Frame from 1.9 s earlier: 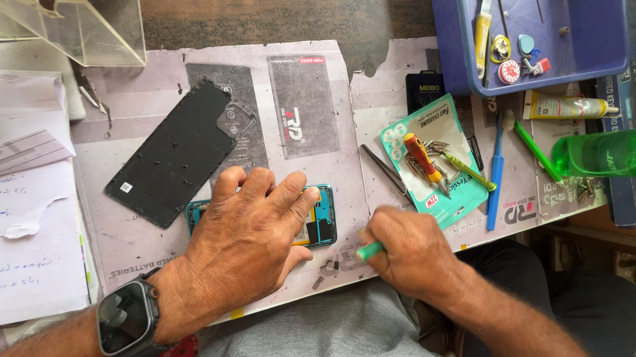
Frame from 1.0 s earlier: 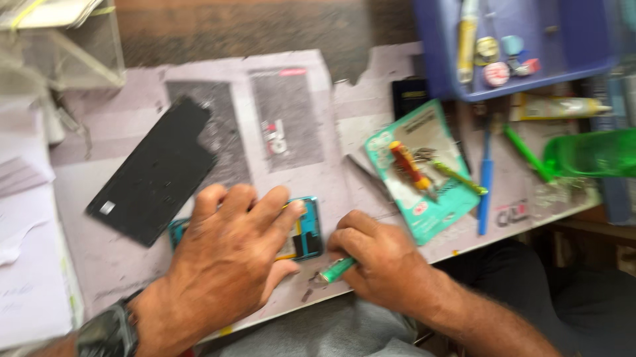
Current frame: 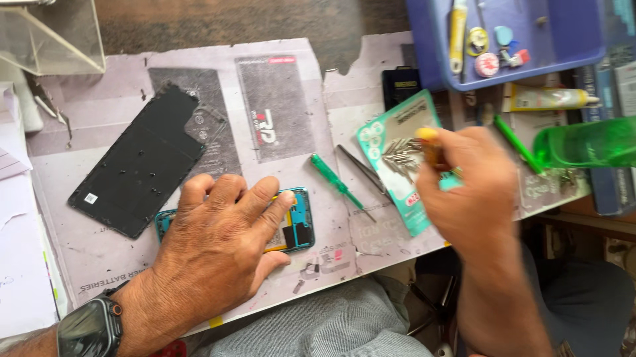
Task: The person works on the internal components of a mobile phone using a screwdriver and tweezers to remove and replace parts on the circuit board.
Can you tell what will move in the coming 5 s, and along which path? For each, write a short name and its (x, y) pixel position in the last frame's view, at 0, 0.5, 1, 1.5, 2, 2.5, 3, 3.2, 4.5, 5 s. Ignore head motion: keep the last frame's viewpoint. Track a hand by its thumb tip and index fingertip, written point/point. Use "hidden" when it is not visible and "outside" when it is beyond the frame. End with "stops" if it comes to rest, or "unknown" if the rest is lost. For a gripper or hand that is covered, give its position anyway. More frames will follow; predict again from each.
orange and yellow screwdriver: (431, 151) (362, 214) (358, 210) (356, 213) (324, 225) (324, 229) (327, 224) (324, 218) stops
right hand: (427, 160)/(428, 130) (352, 222)/(400, 191) (351, 217)/(394, 189) (351, 220)/(390, 191) (322, 241)/(334, 216) (326, 248)/(343, 226) (327, 260)/(342, 228) (339, 244)/(341, 217) (341, 227)/(343, 213) (339, 225)/(342, 209)

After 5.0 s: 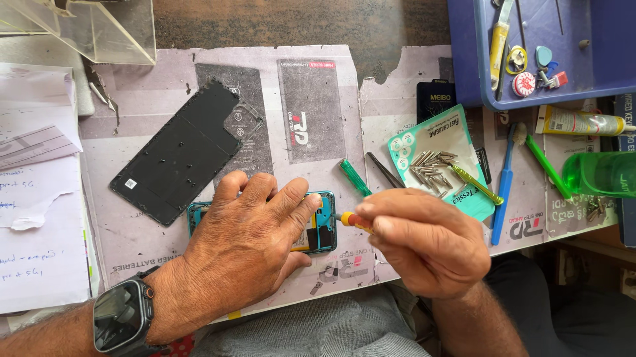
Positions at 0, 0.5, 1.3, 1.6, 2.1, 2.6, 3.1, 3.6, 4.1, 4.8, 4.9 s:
orange and yellow screwdriver: (363, 224) (359, 220) (360, 222) (356, 220) (347, 244) (353, 247) (348, 244) (345, 243) (348, 236) (355, 230) (353, 230)
right hand: (371, 233)/(378, 218) (370, 236)/(377, 221) (372, 235)/(374, 217) (368, 234)/(371, 215) (336, 273)/(355, 260) (345, 270)/(363, 262) (354, 257)/(363, 246) (352, 256)/(358, 245) (354, 244)/(355, 231) (363, 235)/(366, 224) (351, 248)/(362, 235)

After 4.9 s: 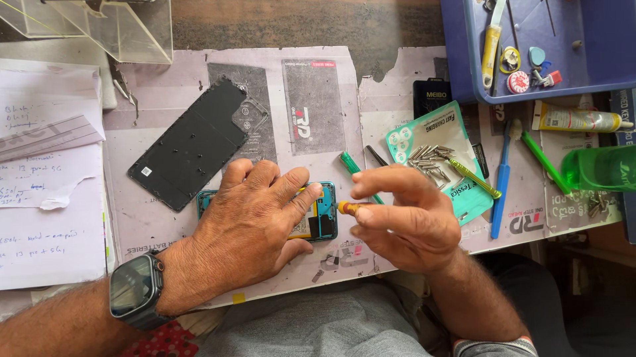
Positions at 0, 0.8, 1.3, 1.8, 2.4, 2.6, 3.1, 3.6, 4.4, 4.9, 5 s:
orange and yellow screwdriver: (355, 209) (364, 207) (359, 210) (368, 199) (368, 200) (370, 197) (363, 223) (360, 213) (364, 204) (371, 201) (362, 204)
right hand: (354, 229)/(363, 212) (360, 217)/(373, 195) (352, 225)/(369, 203) (372, 208)/(383, 185) (368, 206)/(382, 183) (369, 205)/(383, 180) (357, 253)/(368, 233) (358, 231)/(371, 211) (370, 218)/(383, 193) (376, 207)/(392, 186) (368, 212)/(381, 191)

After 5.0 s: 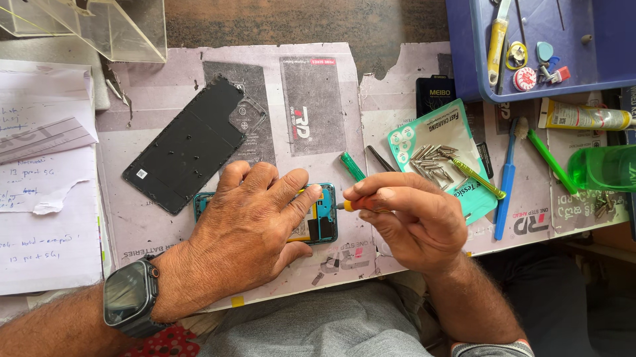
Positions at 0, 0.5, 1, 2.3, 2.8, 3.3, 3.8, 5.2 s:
orange and yellow screwdriver: (363, 203) (397, 225) (379, 231) (395, 209) stops
metal tweezers: (385, 163) (385, 163) (385, 163) (363, 244) (395, 265) (409, 257) (490, 251) (379, 244)
opened teal mobile phone: (266, 216) (265, 217) (262, 223) (261, 218) (266, 224) (268, 223) (300, 248) (274, 224)
left hand: (306, 261)/(315, 192) (306, 260)/(314, 190) (305, 265)/(312, 196) (306, 261)/(311, 191) (313, 255)/(323, 194) (310, 206)/(310, 213) (369, 215)/(332, 220) (301, 262)/(311, 203)
right hand: (368, 211)/(382, 191) (393, 241)/(438, 230) (379, 236)/(398, 227) (378, 258)/(392, 252) (400, 270)/(408, 257) (408, 257)/(413, 238) (465, 254)/(470, 236) (378, 252)/(386, 237)

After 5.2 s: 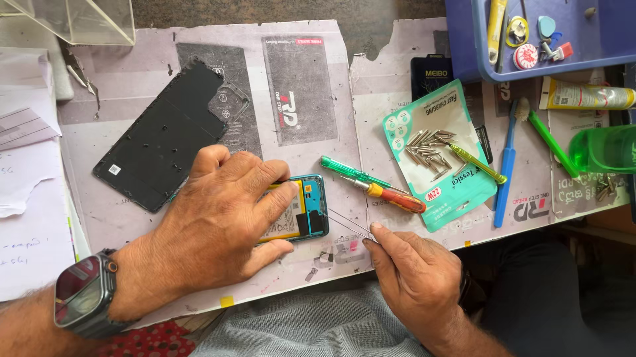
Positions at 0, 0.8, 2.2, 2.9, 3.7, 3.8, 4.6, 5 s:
metal tweezers: (366, 233) (357, 221) (358, 224) (353, 226) (352, 223) (352, 221) (354, 218) (347, 210)
opened teal mobile phone: (252, 214) (251, 212) (251, 215) (252, 226) (260, 228) (260, 227) (257, 222) (256, 218)
left hand: (287, 254)/(295, 192) (290, 255)/(291, 195) (290, 258)/(295, 191) (307, 229)/(302, 198) (313, 217)/(317, 194) (314, 216)/(315, 194) (313, 216)/(316, 190) (314, 210)/(316, 181)
right hand: (369, 242)/(376, 226) (363, 233)/(371, 222) (368, 238)/(372, 226) (360, 233)/(365, 234) (353, 227)/(361, 231) (353, 227)/(362, 231) (359, 231)/(365, 222) (349, 217)/(355, 218)

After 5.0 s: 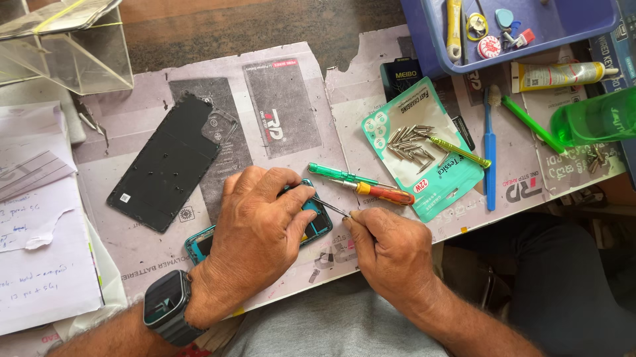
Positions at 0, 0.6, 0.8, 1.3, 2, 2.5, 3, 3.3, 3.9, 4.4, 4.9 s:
orange and yellow screwdriver: (376, 192) (376, 192) (376, 192) (376, 192) (376, 192) (376, 192) (376, 192) (376, 192) (368, 198) (362, 203) (379, 202)
metal tweezers: (344, 213) (353, 220) (351, 222) (354, 226) (365, 233) (369, 234) (374, 241) (360, 170) (320, 116) stops
opened teal mobile phone: (259, 230) (261, 233) (261, 234) (264, 234) (270, 251) (270, 251) (270, 251) (256, 249) (249, 238) (252, 234) (253, 231)
left hand: (313, 217)/(312, 190) (306, 210)/(306, 192) (312, 210)/(310, 198) (308, 202)/(302, 204) (169, 180)/(183, 178) (161, 173)/(165, 171) (218, 215)/(200, 200) (281, 296)/(275, 220) (268, 277)/(275, 215) (270, 271)/(278, 209) (272, 270)/(278, 206)
right hand: (349, 220)/(354, 221) (353, 226)/(360, 225) (353, 230)/(358, 225) (351, 231)/(357, 225) (359, 236)/(369, 224) (365, 238)/(374, 226) (366, 241)/(372, 225) (359, 173)/(364, 163) (345, 195)/(351, 175) (348, 208)/(345, 180) (363, 213)/(365, 185)

